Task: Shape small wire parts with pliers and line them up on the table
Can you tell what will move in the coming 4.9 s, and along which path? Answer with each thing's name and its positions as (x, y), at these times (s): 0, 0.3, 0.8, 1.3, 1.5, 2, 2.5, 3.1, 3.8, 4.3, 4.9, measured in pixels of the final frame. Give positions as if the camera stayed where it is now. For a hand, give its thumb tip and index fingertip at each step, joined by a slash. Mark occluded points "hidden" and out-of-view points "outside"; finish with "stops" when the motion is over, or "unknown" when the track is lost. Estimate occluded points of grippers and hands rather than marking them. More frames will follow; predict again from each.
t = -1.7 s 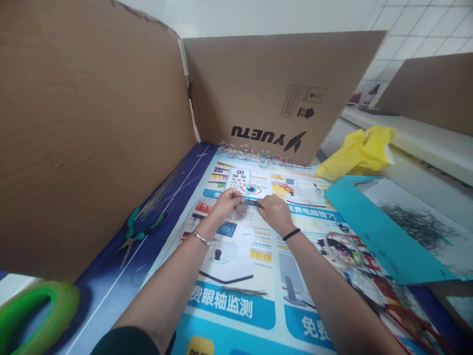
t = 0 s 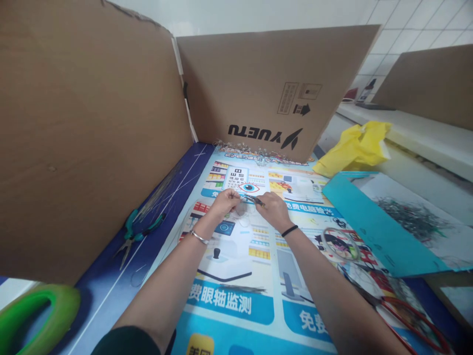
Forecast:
small metal pliers: (256, 200) (261, 199) (263, 197) (254, 202) (254, 202) (254, 200) (255, 200) (265, 194) (264, 194) (264, 196) (257, 199)
right hand: (258, 203)/(256, 202) (261, 199)/(259, 197) (265, 198)/(263, 196) (261, 201)/(259, 201) stops

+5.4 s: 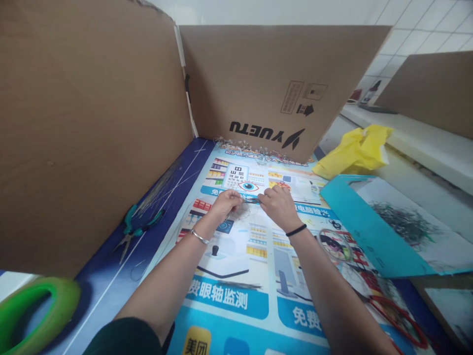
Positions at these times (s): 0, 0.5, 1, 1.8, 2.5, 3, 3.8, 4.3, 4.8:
left hand: (246, 201)/(240, 198) (244, 202)/(239, 199) (243, 202)/(238, 200) (240, 206)/(237, 202) stops
right hand: (262, 200)/(261, 201) (260, 202)/(262, 204) (259, 202)/(262, 206) (257, 203)/(260, 206) (258, 202)/(259, 205) (256, 203)/(258, 206) (257, 206)/(259, 210) (255, 209)/(256, 209) (254, 210)/(254, 210)

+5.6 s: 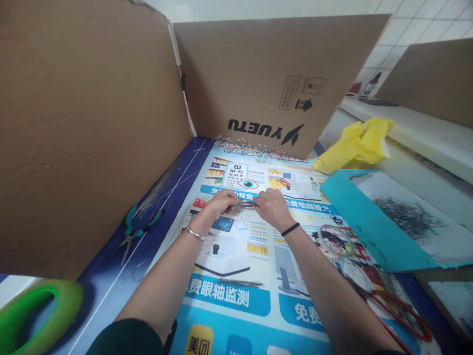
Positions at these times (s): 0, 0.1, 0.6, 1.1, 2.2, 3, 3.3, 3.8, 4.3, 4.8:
left hand: (240, 204)/(236, 201) (239, 203)/(235, 200) (242, 203)/(237, 200) (242, 203)/(237, 200) (242, 202)/(237, 200) (239, 193)/(232, 193) stops

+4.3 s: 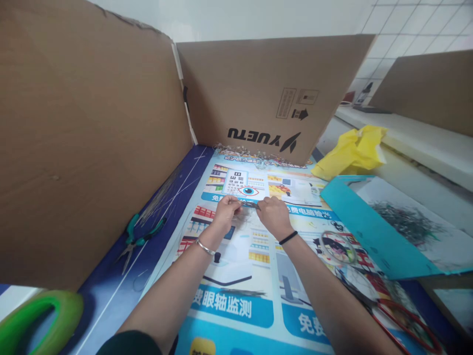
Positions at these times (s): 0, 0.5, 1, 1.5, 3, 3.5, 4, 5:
left hand: (243, 202)/(236, 202) (243, 202)/(237, 202) (242, 203)/(236, 202) (243, 204)/(238, 203) (242, 207)/(239, 204) (242, 207)/(239, 204) (241, 209)/(239, 206) (240, 214)/(239, 209)

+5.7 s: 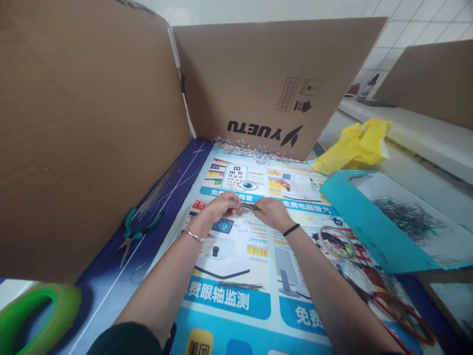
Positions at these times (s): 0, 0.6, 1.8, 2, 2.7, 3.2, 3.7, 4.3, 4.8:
left hand: (241, 208)/(238, 203) (242, 206)/(237, 202) (243, 203)/(238, 199) (243, 201)/(238, 198) (242, 195)/(235, 194) (242, 196)/(237, 195) (243, 196)/(237, 195) (243, 197)/(238, 195) (242, 200)/(238, 196)
right hand: (254, 211)/(257, 211) (257, 210)/(260, 210) (262, 206)/(261, 207) stops

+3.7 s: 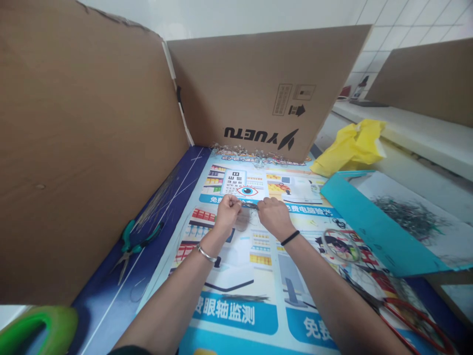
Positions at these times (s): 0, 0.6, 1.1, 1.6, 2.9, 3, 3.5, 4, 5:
left hand: (242, 203)/(237, 201) (243, 203)/(238, 202) (241, 207)/(238, 203) (243, 205)/(238, 203) (245, 208)/(240, 204) (244, 209)/(241, 204) (239, 207)/(243, 205) (247, 212)/(242, 209) (244, 213)/(249, 211)

